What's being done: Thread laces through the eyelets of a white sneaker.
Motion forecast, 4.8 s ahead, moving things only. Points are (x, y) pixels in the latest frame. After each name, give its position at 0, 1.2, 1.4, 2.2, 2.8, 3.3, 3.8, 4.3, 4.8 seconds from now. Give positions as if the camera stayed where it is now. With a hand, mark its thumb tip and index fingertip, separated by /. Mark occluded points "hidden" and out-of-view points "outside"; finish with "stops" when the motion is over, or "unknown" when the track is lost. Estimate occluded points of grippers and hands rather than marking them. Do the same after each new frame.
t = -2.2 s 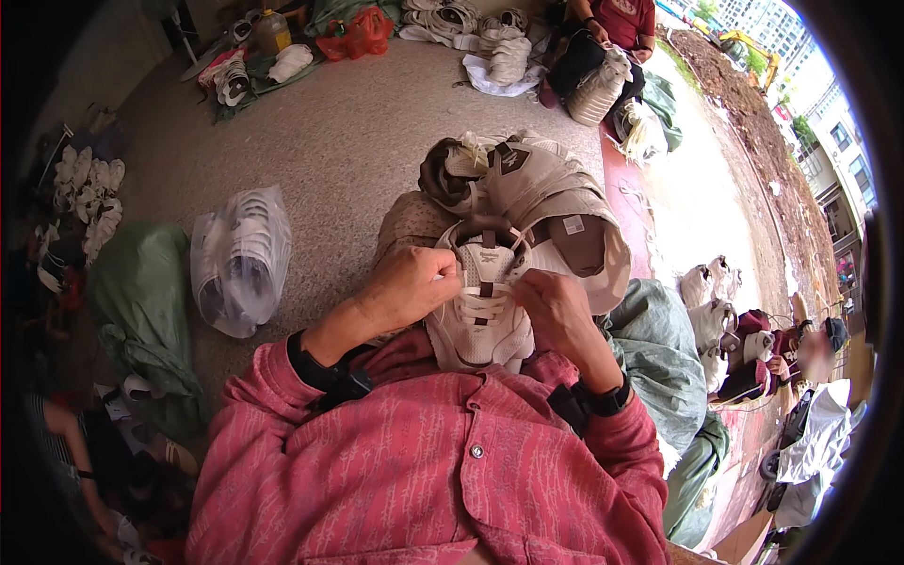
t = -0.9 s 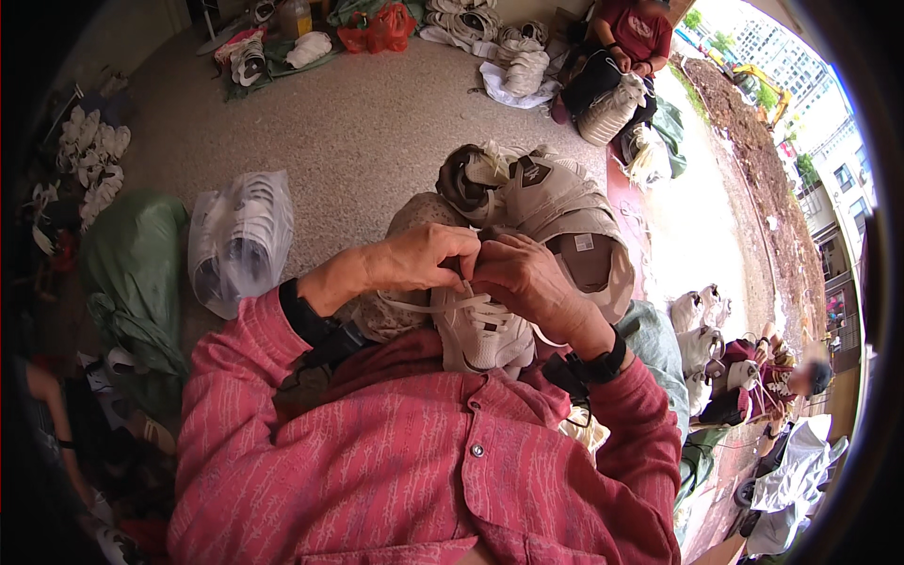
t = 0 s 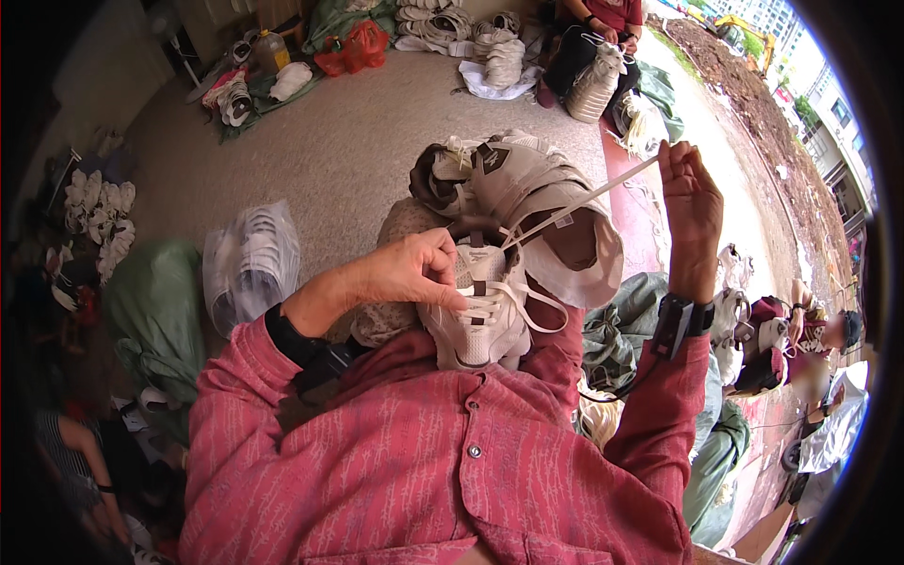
white shoelace: (506, 268) (468, 256) (462, 261) (481, 277) (481, 268) (493, 283) (489, 288) (480, 276) (470, 273)
left hand: (457, 310)/(444, 299) (327, 129)/(323, 122) (361, 197)/(361, 182) (476, 273)/(459, 253) (464, 230)/(450, 240) (489, 282)/(495, 270) (492, 273)/(487, 262) (442, 304)/(449, 286) (432, 322)/(433, 322)
right hand: (692, 154)/(683, 147) (518, 281)/(511, 260) (541, 264)/(539, 239) (515, 300)/(508, 267) (522, 285)/(516, 255) (518, 295)/(522, 290) (527, 296)/(532, 311) (536, 282)/(531, 275) (515, 300)/(526, 300)

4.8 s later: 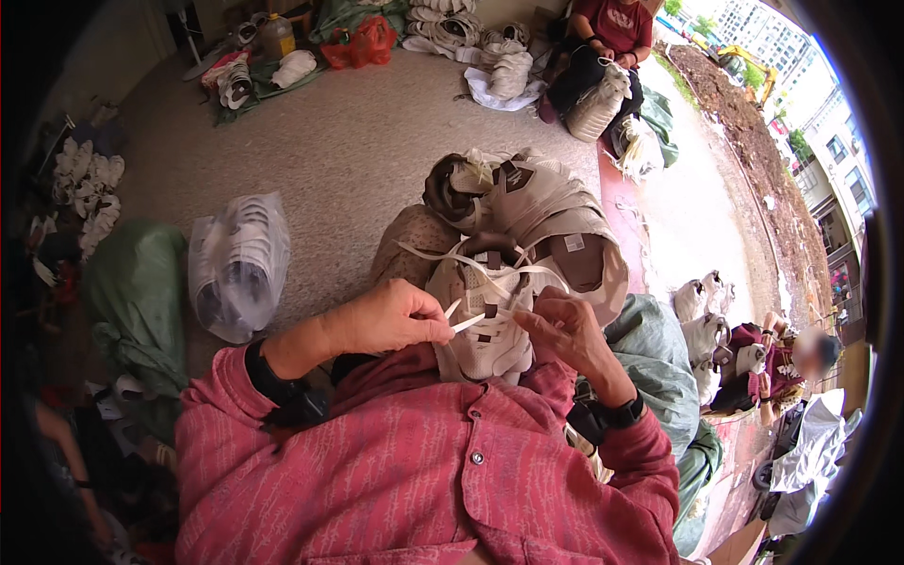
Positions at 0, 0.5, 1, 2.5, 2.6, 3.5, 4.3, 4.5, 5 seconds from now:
white shoelace: (483, 290) (488, 290) (493, 298) (484, 307) stops
left hand: (445, 336)/(443, 336) (480, 281)/(476, 264) (460, 272)/(453, 266) (412, 279)/(419, 293) (415, 284)/(421, 299) (454, 292)/(445, 311) (457, 283)/(445, 300) (458, 285)/(443, 301) (466, 303)/(457, 277)
right hand: (524, 319)/(533, 319) (543, 284)/(542, 264) (593, 294)/(580, 316) (531, 310)/(523, 319) (530, 310)/(523, 318) (536, 280)/(535, 273) (470, 288)/(469, 274) stops

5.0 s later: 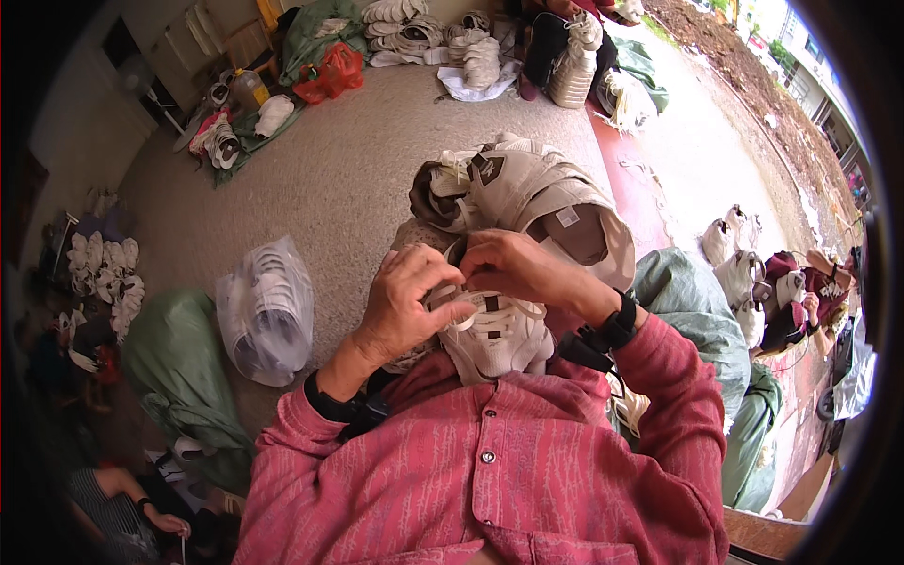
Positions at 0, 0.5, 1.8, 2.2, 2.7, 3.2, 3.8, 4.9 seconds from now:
white shoelace: (484, 307) (503, 304) (537, 300) (512, 282) (500, 300) (487, 303) (479, 307) (455, 310)
left hand: (469, 304)/(454, 282) (466, 299)/(455, 289) (503, 284)/(503, 276) (429, 229)/(421, 225) (497, 295)/(488, 280) (503, 303)/(497, 293) (507, 283)/(511, 270) (471, 290)/(483, 270)
right hand: (473, 288)/(470, 277) (471, 286)/(470, 277) (524, 285)/(513, 267) (527, 266)/(517, 263) (540, 286)/(536, 283) (557, 262)/(547, 280) (542, 293)/(539, 279) (561, 316)/(534, 286)

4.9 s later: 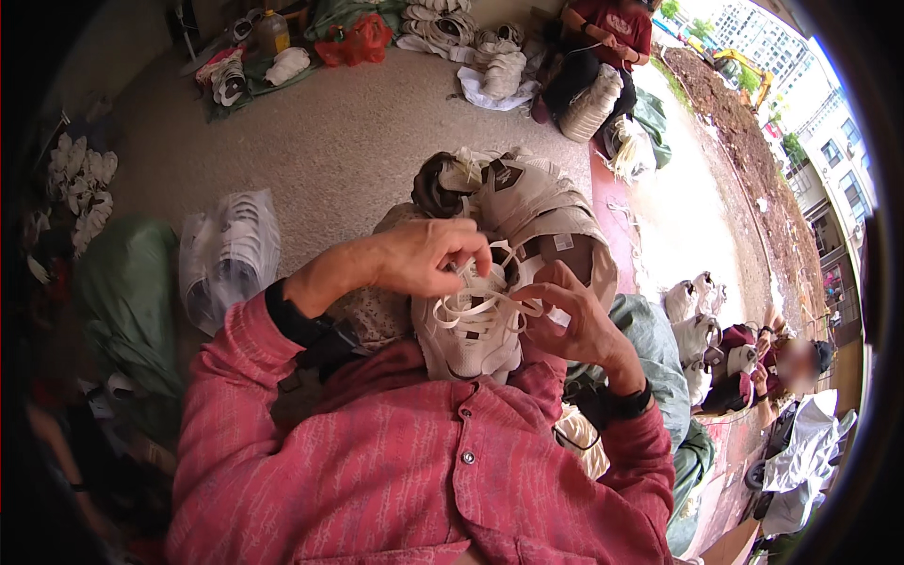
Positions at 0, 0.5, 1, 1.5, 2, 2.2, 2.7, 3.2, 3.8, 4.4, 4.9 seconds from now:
white sneaker upper: (470, 316) (470, 317) (470, 312) (471, 308) (489, 308) (492, 314) (495, 314) (518, 314) (522, 293) (526, 301) (499, 305)
white shoelace: (477, 301) (471, 302) (507, 303) (507, 303) (507, 303) (507, 303) (507, 303) hidden hidden hidden hidden
left hand: (459, 287)/(475, 269) (431, 329)/(427, 305) (408, 272)/(410, 270) (410, 273)/(417, 279) (448, 284)/(453, 272) (447, 304)/(453, 271) (449, 303)/(464, 240) (479, 303)/(485, 271) (484, 304)/(484, 270) (530, 218)/(561, 183) (515, 227)/(535, 210)
right hand: (537, 332)/(520, 297) (538, 322)/(539, 306) (543, 277)/(541, 256) (532, 223)/(514, 243) (546, 222)/(548, 238) (482, 236)/(498, 222) (471, 262)/(472, 244) (523, 349)/(535, 295) (510, 336)/(532, 263) (533, 358)/(534, 305) (598, 263)/(602, 236)

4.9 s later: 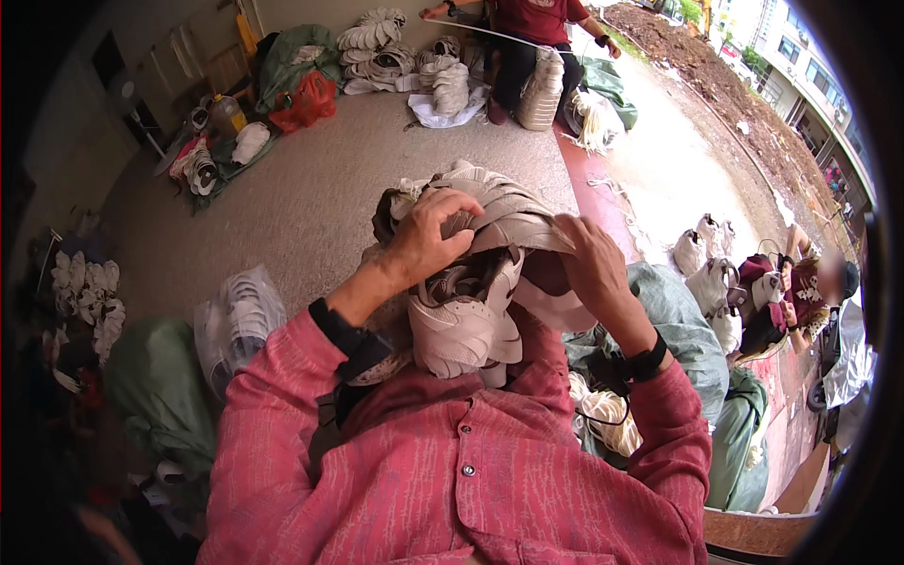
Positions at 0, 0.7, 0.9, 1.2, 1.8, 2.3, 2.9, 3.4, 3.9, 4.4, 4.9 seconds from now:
stack of nested sneaker uppers: (487, 219) (479, 216) (470, 212) (493, 211) (493, 211) (493, 211) (527, 254) (516, 233) (516, 233) (516, 233) (491, 209)
white sneaker upper: (544, 290) (460, 313) (457, 313) (458, 306) (449, 302) (448, 312) (433, 347) (465, 329) (466, 318) (456, 327) (449, 309)
left hand: (467, 244)/(481, 221) (442, 325)/(451, 300) (436, 325)/(434, 292) (425, 294)/(395, 259) (405, 266)/(410, 250) (409, 278)/(415, 254) (441, 257)/(457, 258) (431, 269)/(454, 267) (485, 305)/(454, 232) (474, 320)/(478, 297) (484, 366)/(477, 356)
right hand: (566, 251)/(562, 222) (555, 220)/(548, 190) (551, 223)/(544, 197) (497, 252)/(492, 264) (472, 263)/(471, 256) (453, 260)/(463, 269) (448, 304)/(459, 309) (494, 269)/(501, 259) (476, 254)/(473, 243) (485, 287)/(501, 294) (472, 235)/(491, 217)

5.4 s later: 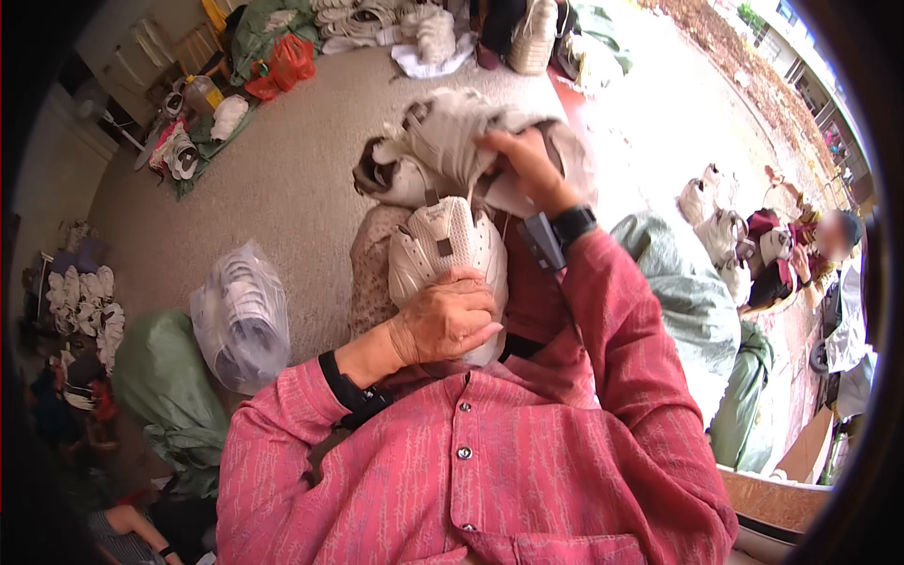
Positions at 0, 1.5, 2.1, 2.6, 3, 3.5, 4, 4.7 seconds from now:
white sneaker upper: (449, 273) (458, 293) (458, 292) (457, 291) (456, 290) stops
left hand: (495, 334)/(480, 332) (462, 284)/(437, 216) (462, 241)/(440, 192) (461, 242)/(436, 195) (460, 243)/(436, 199) (462, 241)/(439, 196) (465, 242)/(440, 195) (452, 382)/(466, 352)
right hand: (477, 143)/(475, 136) (441, 209)/(451, 216) (443, 214)/(446, 198) (515, 313)/(509, 277) (494, 310)/(490, 297) (480, 336)/(473, 321) (504, 385)/(488, 347) (499, 385)/(484, 367)

